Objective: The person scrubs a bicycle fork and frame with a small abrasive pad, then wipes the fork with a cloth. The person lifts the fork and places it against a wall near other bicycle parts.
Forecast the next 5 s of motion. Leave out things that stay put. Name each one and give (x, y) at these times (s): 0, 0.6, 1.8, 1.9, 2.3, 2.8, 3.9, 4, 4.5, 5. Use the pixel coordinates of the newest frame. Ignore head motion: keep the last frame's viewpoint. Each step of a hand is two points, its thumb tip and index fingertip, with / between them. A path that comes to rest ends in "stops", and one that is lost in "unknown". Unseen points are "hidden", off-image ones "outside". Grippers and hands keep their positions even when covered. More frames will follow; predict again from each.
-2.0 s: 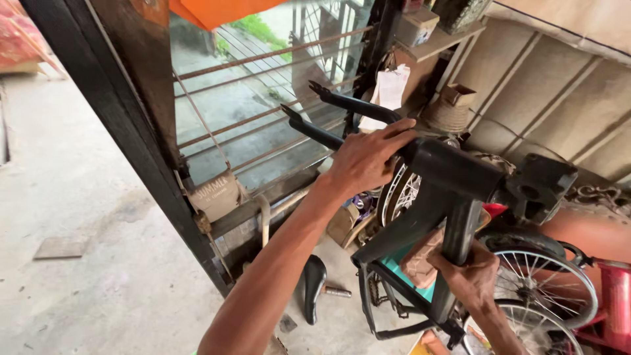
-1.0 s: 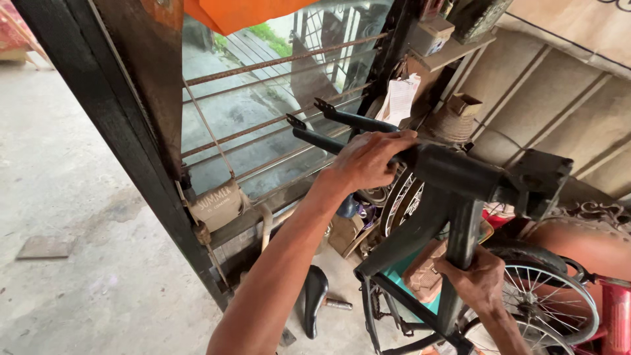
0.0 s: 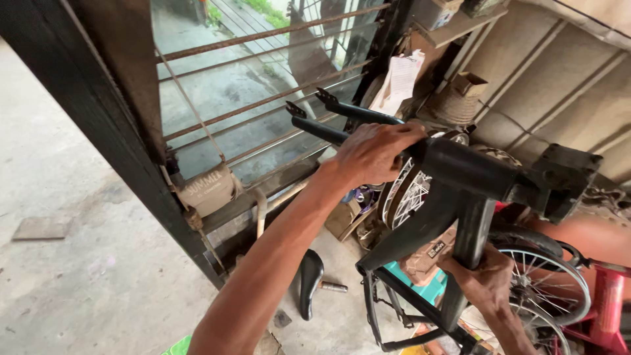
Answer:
black bicycle frame with fork: (449, 200) (441, 195) (434, 190) (431, 189) (436, 181) (440, 177) (430, 175) (428, 176) (424, 180) (443, 168)
small brown cloth: hidden hidden hidden hidden hidden hidden (446, 187) (440, 200) (449, 278) (457, 178)
left hand: (392, 159)/(421, 134) (385, 152)/(408, 134) (380, 150)/(398, 133) (379, 146)/(397, 132) (385, 139)/(411, 116) (390, 134)/(416, 112) (478, 171)/(458, 120) (477, 170)/(456, 122) (478, 169)/(462, 125) (483, 180)/(471, 119)
right hand: (443, 259)/(453, 254) (438, 252)/(447, 249) (434, 248)/(441, 246) (434, 246)/(439, 244) (436, 238)/(445, 235) (443, 228)/(451, 226) (423, 189)/(449, 179) (418, 206)/(440, 195) (413, 280)/(455, 267) (442, 180)/(459, 162)

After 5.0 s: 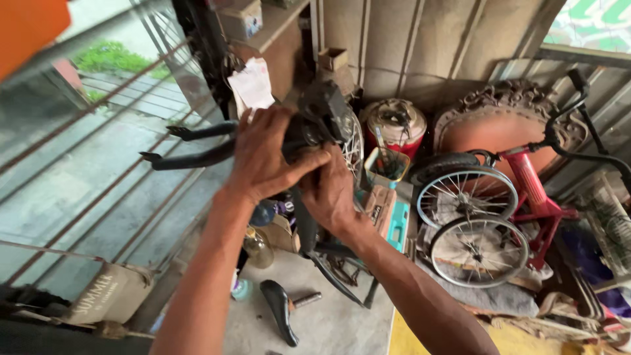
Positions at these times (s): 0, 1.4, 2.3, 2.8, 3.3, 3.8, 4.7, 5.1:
black bicycle frame with fork: (299, 163) (297, 163) (301, 165) (306, 163) (312, 160) (315, 158) (306, 167) (310, 173)
small brown cloth: (320, 163) (372, 110) (383, 184) (368, 208) (268, 195) (266, 185) (341, 196) (359, 248)
left hand: (327, 159)/(294, 111) (249, 96)/(289, 78) (288, 116)/(301, 104) (278, 112)/(291, 106) (237, 89)/(265, 83) (255, 91)/(271, 81) (329, 120)/(325, 113) (325, 123)/(316, 114)
right hand: (309, 171)/(314, 149) (358, 127)/(352, 122) (412, 159)/(401, 158) (361, 211)/(367, 193) (252, 143)/(264, 120) (265, 138)/(275, 120) (320, 196)/(349, 178) (350, 237)/(375, 233)

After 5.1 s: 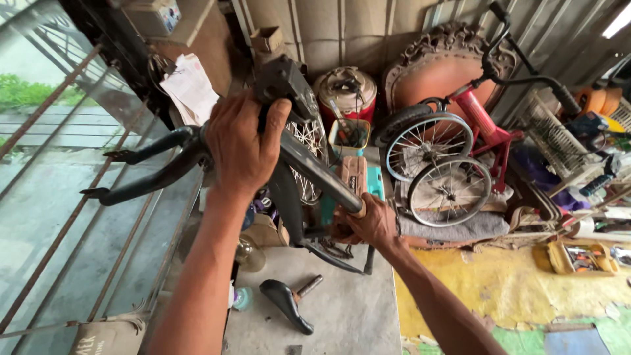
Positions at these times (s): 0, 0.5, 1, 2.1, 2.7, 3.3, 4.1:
black bicycle frame with fork: (281, 163) (268, 153) (274, 157) (281, 157) (278, 154) (258, 160) (235, 184)
small brown cloth: (348, 222) (324, 250) hidden (356, 255) (366, 234) (386, 256) (379, 264)
left hand: (287, 105)/(273, 98) (277, 184)/(260, 168) (288, 186)/(266, 167) (311, 212)/(284, 200) (311, 213)/(283, 201) (306, 217)/(275, 207) (299, 224)/(262, 216)
right hand: (336, 214)/(359, 204) (345, 218)/(335, 221) (305, 190)/(290, 194) (350, 247)/(348, 238) (356, 227)/(369, 212) (392, 237)/(389, 240) (365, 257)/(372, 255)

